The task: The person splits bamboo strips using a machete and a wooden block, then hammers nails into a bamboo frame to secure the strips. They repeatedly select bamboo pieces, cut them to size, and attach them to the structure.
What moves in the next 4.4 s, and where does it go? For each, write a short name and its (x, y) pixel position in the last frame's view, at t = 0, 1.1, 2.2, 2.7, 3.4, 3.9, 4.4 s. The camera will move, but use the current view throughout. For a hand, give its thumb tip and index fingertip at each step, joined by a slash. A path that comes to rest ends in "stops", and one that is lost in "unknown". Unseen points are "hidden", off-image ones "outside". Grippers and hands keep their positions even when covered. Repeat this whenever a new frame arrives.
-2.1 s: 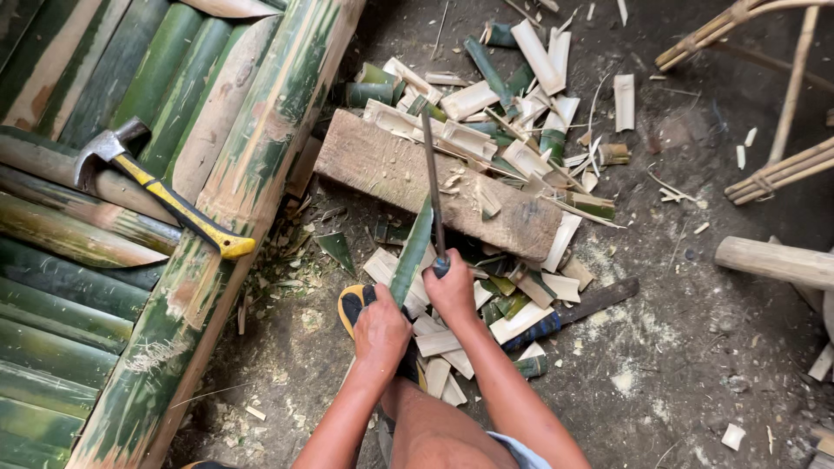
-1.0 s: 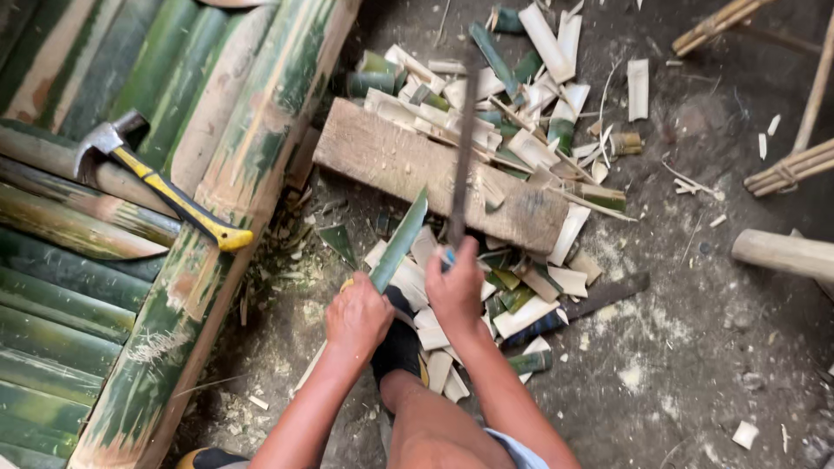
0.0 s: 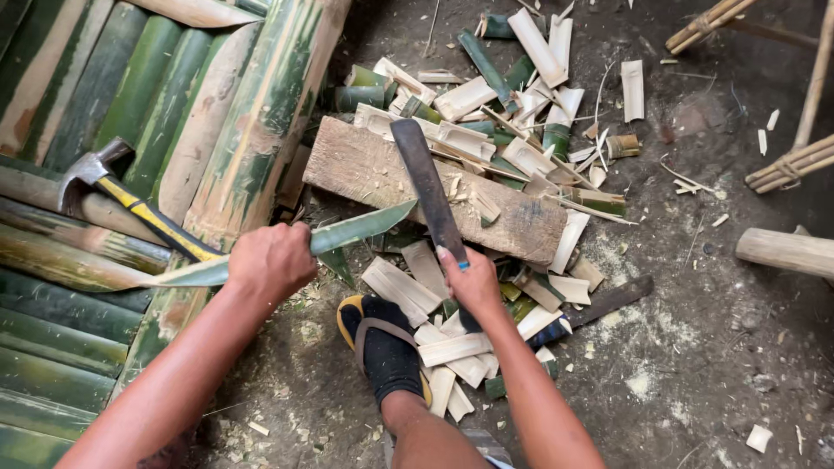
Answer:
machete with blue handle: (429, 193) (483, 128) stops
tapered green bamboo strip: (287, 250) outside outside outside outside stops
yellow and black claw hammer: (141, 211) (141, 211) (141, 211) (141, 211) (24, 380) outside outside
left hand: (294, 244)/(288, 255) outside outside outside outside outside outside
right hand: (440, 261)/(441, 271) outside outside (48, 233)/outside (100, 374)/(85, 346) outside outside

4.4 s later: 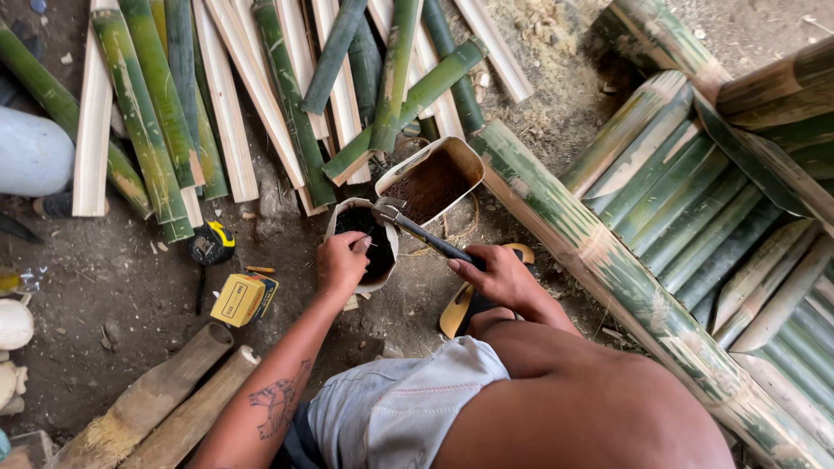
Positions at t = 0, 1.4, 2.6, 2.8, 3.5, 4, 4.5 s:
yellow and black claw hammer: (438, 244) (534, 215) (732, 233) (726, 229) (738, 225) (722, 237) (710, 238)
small nail: (366, 242) (440, 212) (710, 202) (708, 206) hidden hidden hidden
left hand: (367, 238)/(364, 236) (440, 213)/(433, 202) (708, 203)/(711, 201) (703, 204)/(707, 203) (702, 204)/(709, 204) (709, 204)/(713, 201) (689, 199)/(693, 192)
right hand: (444, 269)/(455, 271) (526, 244)/(515, 252) (695, 248)/(687, 256) (694, 247)/(688, 256) (702, 247)/(695, 255) (687, 251)/(674, 262) (680, 254)/(667, 268)

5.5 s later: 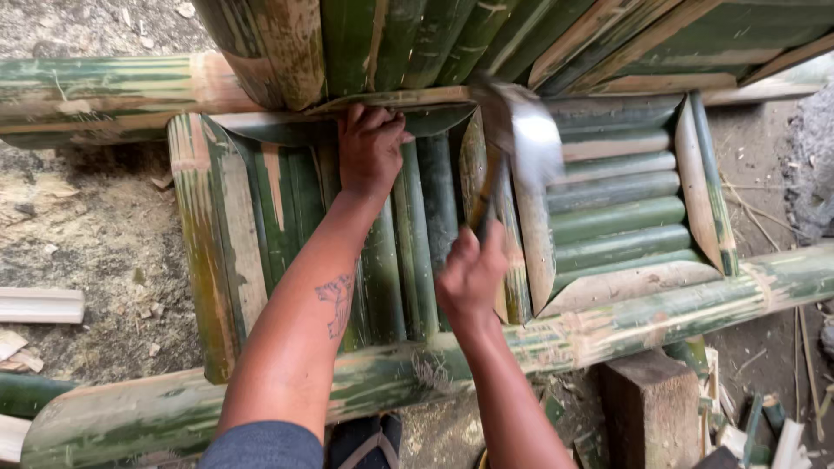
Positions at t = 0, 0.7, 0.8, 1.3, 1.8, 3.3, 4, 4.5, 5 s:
yellow and black claw hammer: (490, 195) (468, 186) (450, 166) (483, 199) (461, 171) outside outside outside outside
left hand: (404, 128)/(402, 122) (403, 129)/(403, 126) (399, 128)/(402, 122) (405, 136)/(402, 125) (403, 135)/(400, 125) outside outside outside outside
right hand: (461, 219)/(461, 223) (453, 220)/(454, 217) (444, 212)/(447, 222) (451, 214)/(448, 223) (450, 199)/(451, 212) outside outside outside outside

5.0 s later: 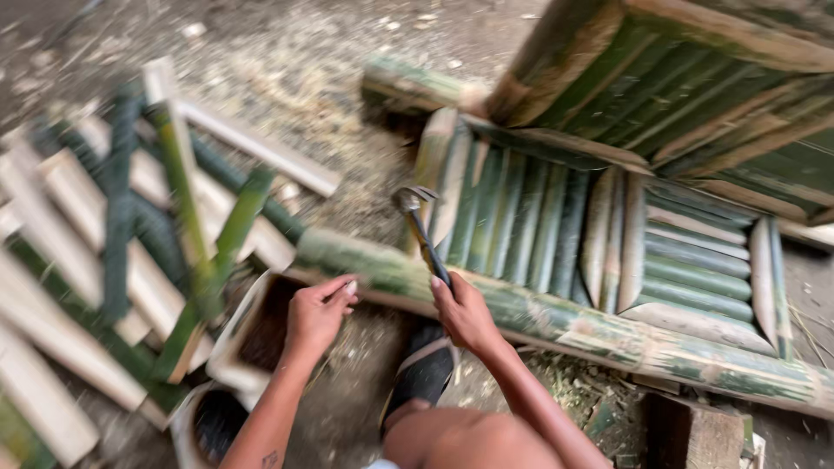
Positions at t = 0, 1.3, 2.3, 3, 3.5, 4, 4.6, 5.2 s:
yellow and black claw hammer: (430, 255) (510, 166) (536, 169) (543, 167) (515, 158) (530, 175) (521, 160) (534, 153)
small nail: (353, 283) (485, 123) hidden hidden hidden hidden hidden hidden
left hand: (351, 285)/(351, 274) (484, 124)/(483, 126) (477, 127)/(473, 113) (473, 128)/(466, 124) (471, 132)/(462, 125) stops
right hand: (439, 268)/(444, 287) (515, 178)/(516, 192) (526, 179)/(526, 191) (524, 175)/(523, 182) (518, 183)/(523, 192) (523, 175)/(527, 179) (519, 176)/(525, 186) (523, 162)/(523, 173)

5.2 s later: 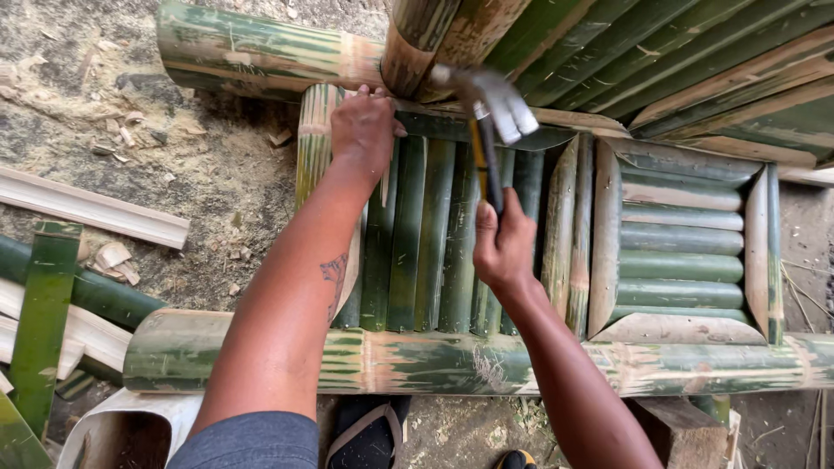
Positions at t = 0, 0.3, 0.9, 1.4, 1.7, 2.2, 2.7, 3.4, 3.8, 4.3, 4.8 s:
yellow and black claw hammer: (486, 163) (466, 164) (503, 234) (535, 405) (540, 414) hidden hidden (705, 346) stops
left hand: (395, 124)/(378, 116) (399, 127)/(382, 115) (382, 129)/(404, 87) (478, 427)/(503, 390) outside outside outside unknown
right hand: (470, 187)/(474, 193) (458, 189)/(470, 203) (516, 282)/(526, 297) outside outside outside outside unknown

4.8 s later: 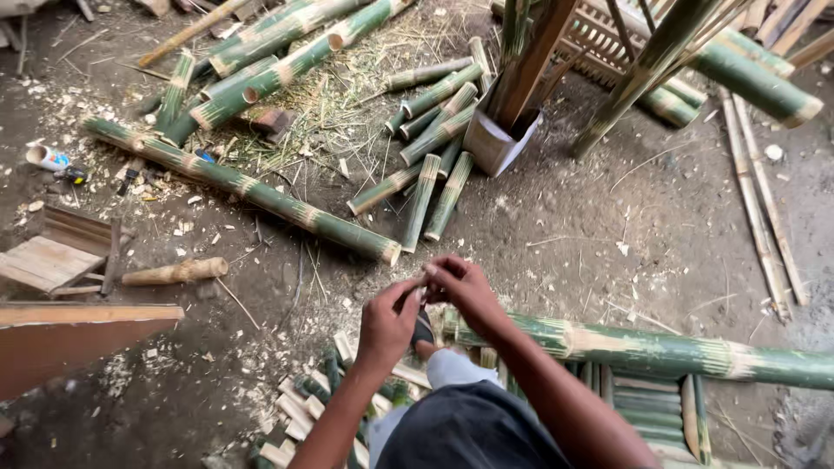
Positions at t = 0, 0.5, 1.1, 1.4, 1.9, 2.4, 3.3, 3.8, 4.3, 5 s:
left hand: (416, 282)/(418, 267) (497, 166)/(507, 163) (570, 221)/(572, 227) (543, 238)/(542, 240) (544, 245)/(543, 248) (570, 267)/(578, 248) (616, 334)/(616, 336) (612, 305)/(610, 302) (590, 290)/(586, 288) (538, 304)/(534, 298)
right hand: (434, 256)/(428, 257) (513, 163)/(509, 165) (579, 245)/(576, 242) (564, 265)/(560, 262) (547, 282)/(534, 274) (545, 276)/(543, 274) (620, 347)/(617, 345) (627, 336)/(625, 334) (610, 299)/(607, 297) (540, 306)/(534, 298)

